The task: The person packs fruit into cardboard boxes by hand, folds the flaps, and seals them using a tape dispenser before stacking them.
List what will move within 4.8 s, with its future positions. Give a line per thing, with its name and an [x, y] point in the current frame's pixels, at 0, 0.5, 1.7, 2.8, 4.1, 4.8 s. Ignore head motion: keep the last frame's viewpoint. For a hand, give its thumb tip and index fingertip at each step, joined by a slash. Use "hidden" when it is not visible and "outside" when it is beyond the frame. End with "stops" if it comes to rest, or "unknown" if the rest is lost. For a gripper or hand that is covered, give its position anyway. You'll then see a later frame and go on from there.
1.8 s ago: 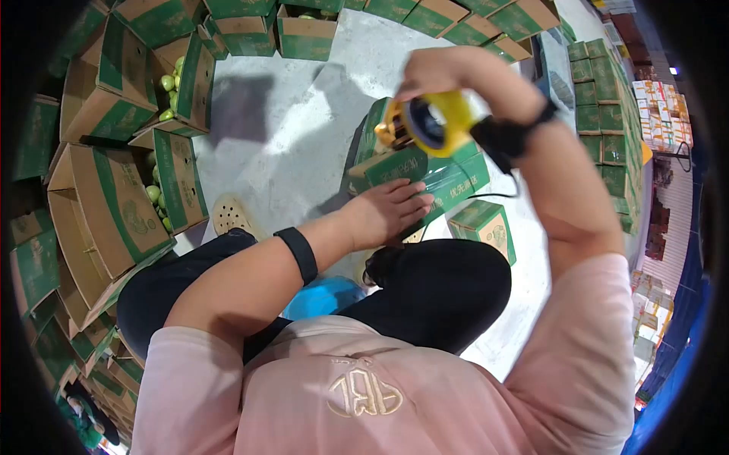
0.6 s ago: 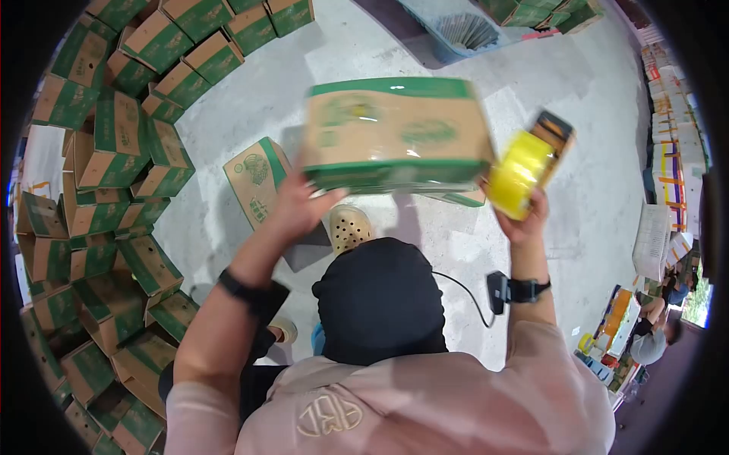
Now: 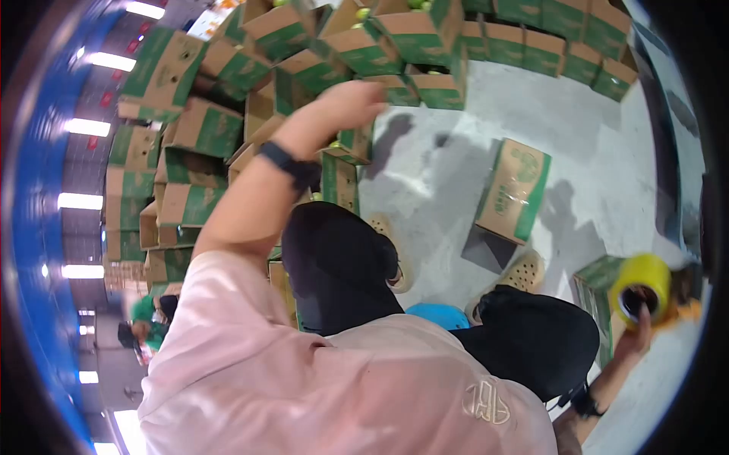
yellow tape dispenser: [649, 292] [528, 223] [520, 177] [537, 113] [558, 247] [513, 145]
brown-topped cardboard fruit box: [245, 168] [266, 182] [482, 208] [492, 186] [493, 187] [509, 202]
left hand: [389, 110]/[377, 102] [275, 179]/[274, 182] [478, 254]/[495, 227] [488, 239]/[506, 193] [468, 186]/[472, 152] [484, 260]/[504, 225]
right hand: [642, 315]/[646, 291] [537, 228]/[536, 218] [541, 202]/[548, 170] [541, 102]/[557, 88] [549, 249]/[562, 230] [487, 127]/[501, 119]

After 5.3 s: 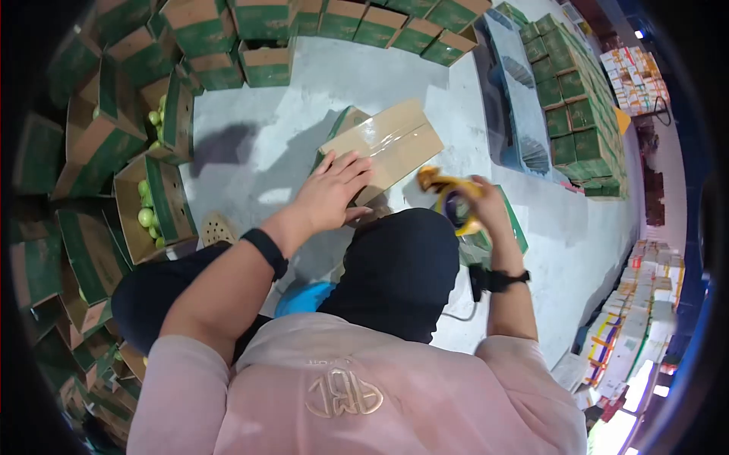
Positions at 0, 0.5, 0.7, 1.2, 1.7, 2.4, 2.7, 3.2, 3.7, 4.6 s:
yellow tape dispenser: [453, 200] [457, 116] [556, 213] [552, 304] [421, 212] [465, 188] [479, 191] [431, 205] [414, 168] [434, 160]
brown-topped cardboard fruit box: [382, 150] [415, 157] [530, 167] [550, 237] [551, 237] [556, 236] [555, 250] [549, 245] stops
green-topped cardboard fruit box: [154, 208] [154, 208] [154, 208] [154, 208] [154, 208] [154, 208] [154, 208] [154, 208] [148, 207] [368, 167]
sealed green and brown cardboard box: hidden hidden [469, 227] [469, 227] [468, 228] [481, 226] [488, 226] [500, 225] stops
left hand: [362, 212]/[372, 173] [361, 167]/[347, 160] [448, 130]/[445, 126] [530, 207]/[517, 183] [533, 219]/[517, 199] [551, 232]/[559, 226] [559, 241]/[565, 224] [221, 102]/[201, 100] [155, 209]/[149, 224] [355, 212]/[351, 203]
right hand: [462, 186]/[470, 181] [463, 133]/[462, 126] [557, 230]/[553, 212] [546, 317]/[550, 297] [422, 226]/[434, 217] [469, 179]/[473, 178] [489, 207]/[484, 205] [441, 212]/[430, 211] [437, 177]/[429, 174] [447, 185]/[455, 162]

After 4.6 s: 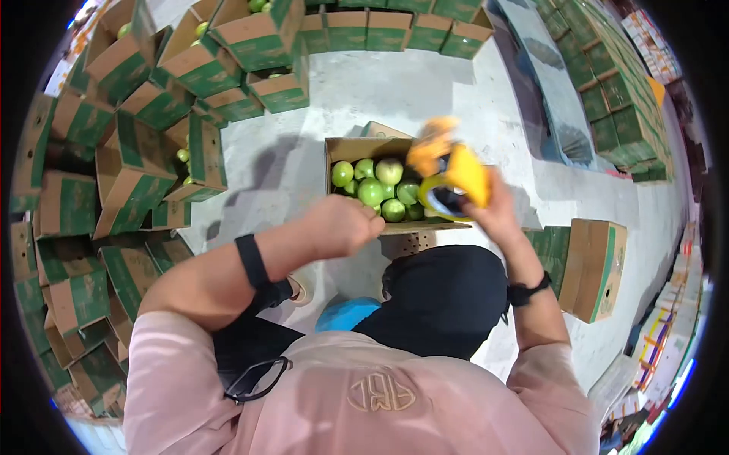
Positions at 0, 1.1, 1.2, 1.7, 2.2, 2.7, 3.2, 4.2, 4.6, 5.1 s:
yellow tape dispenser: [449, 174] [426, 159] [445, 162] [431, 145] [323, 126] [452, 217] [475, 148] [464, 214] [476, 140] [498, 323]
green-topped cardboard fruit box: [390, 184] [391, 190] [393, 189] [389, 176] [395, 180] [390, 172] [392, 179] [400, 173] [403, 176] [525, 253]
left hand: [368, 240]/[363, 230] [346, 174]/[334, 146] [341, 181]/[332, 167] [378, 213]/[387, 175] [375, 203]/[380, 173] [356, 203]/[360, 187] [337, 235]/[354, 192] [376, 242]/[383, 204] [380, 206]/[360, 188] [497, 235]/[513, 219]
right hand: [465, 201]/[473, 173] [446, 184]/[456, 156] [456, 181]/[466, 161] [443, 140]/[459, 108] [290, 125]/[306, 110] [471, 236]/[468, 200] [461, 143]/[471, 126] [472, 214]/[486, 204] [481, 164]/[472, 150] [497, 338]/[497, 321]

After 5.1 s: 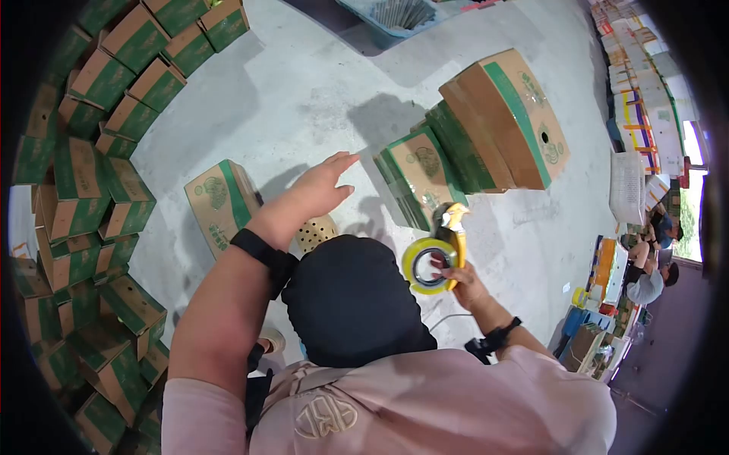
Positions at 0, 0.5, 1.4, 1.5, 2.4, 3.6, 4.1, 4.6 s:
yellow tape dispenser: [437, 256] [355, 164] [267, 174] [280, 166] [221, 171] [203, 203] [106, 234] [132, 257]
green-topped cardboard fruit box: hidden outside [198, 439] [161, 432] [153, 259] [165, 266] [168, 256] [165, 272]
left hand: [345, 189]/[353, 156] [119, 402]/[125, 404] [208, 420]/[206, 414] [181, 411]/[179, 407] [194, 258]/[174, 217] [214, 263]/[181, 233] [202, 257]/[185, 234] [203, 270]/[184, 253]
right hand: [444, 274]/[437, 252] [398, 190]/[401, 177] [284, 180]/[288, 169] [300, 165]/[305, 163] [236, 180]/[236, 155] [216, 228]/[207, 169] [102, 248]/[97, 233] [125, 262]/[119, 238]

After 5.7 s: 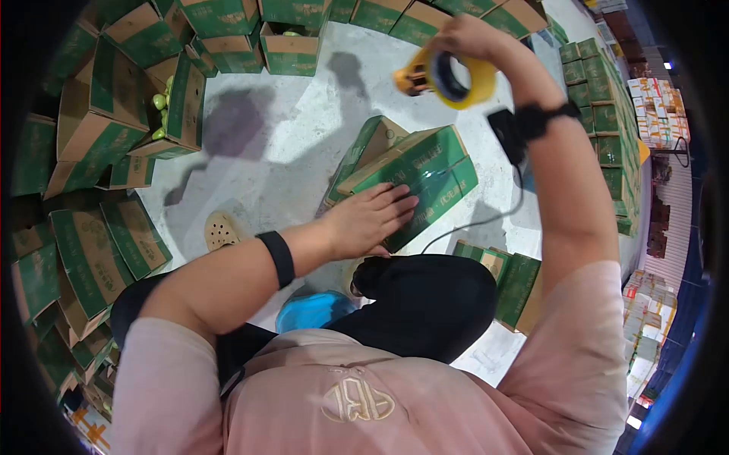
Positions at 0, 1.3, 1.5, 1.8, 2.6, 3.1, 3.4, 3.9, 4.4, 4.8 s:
yellow tape dispenser: [449, 75] [494, 173] [517, 281] [481, 345] [465, 187] [447, 185] [460, 203] [512, 246] [482, 201] [562, 161]
green-topped cardboard fruit box: [410, 184] [454, 210] [512, 241] [523, 305] hidden hidden [521, 294] stops
green-topped cardboard fruit box: hidden hidden hidden hidden [150, 365] [174, 355] [183, 344] [288, 131] [444, 200] [423, 193]
left hand: [381, 249]/[408, 215] [400, 216]/[382, 187] [455, 226]/[472, 184] [499, 280]/[524, 268] [153, 358]/[138, 359] [191, 352]/[190, 348] [194, 339]/[193, 334] [284, 218]/[271, 202] [411, 238]/[417, 218] [412, 236]/[433, 212]
right hand: [438, 55]/[429, 48] [497, 198]/[492, 187] [519, 298]/[520, 271] [479, 359]/[487, 342] [475, 225]/[480, 220] [465, 212]/[470, 207] [467, 222]/[468, 219] [519, 260]/[515, 246] [481, 222]/[495, 205] [546, 186]/[551, 172]

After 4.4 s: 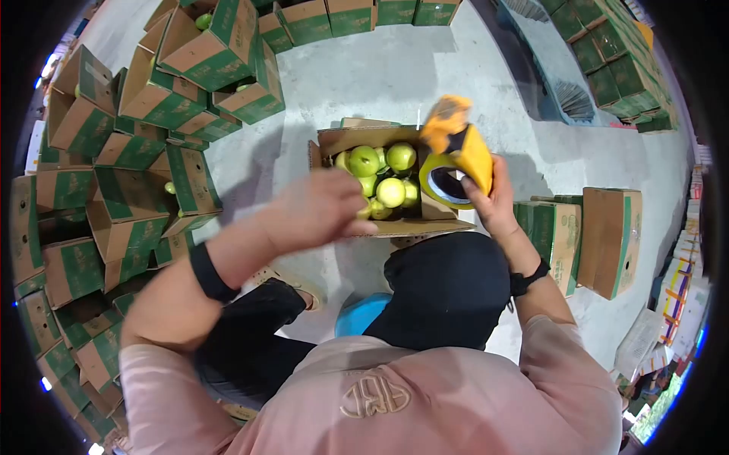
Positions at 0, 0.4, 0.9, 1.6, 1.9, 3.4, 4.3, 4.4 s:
yellow tape dispenser: [456, 159] [509, 70] [420, 132] [364, 81] [237, 118] [356, 159] [442, 205] [453, 180]
green-topped cardboard fruit box: [385, 182] [379, 180] [370, 189] [328, 181] [322, 181] [331, 179] [356, 177] [353, 175]
left hand: [370, 231]/[373, 210] [391, 225]/[408, 193] [345, 188]/[332, 154] [364, 210]/[364, 174] [360, 199]/[366, 173] [277, 161]/[279, 165] [316, 152]/[314, 154] [315, 166]/[312, 165]
right hand: [463, 183]/[474, 157] [502, 110]/[507, 90] [444, 155]/[450, 129] [363, 75]/[376, 43] [215, 131]/[227, 108] [396, 179]/[366, 132] [442, 214]/[442, 184] [439, 188]/[446, 162]

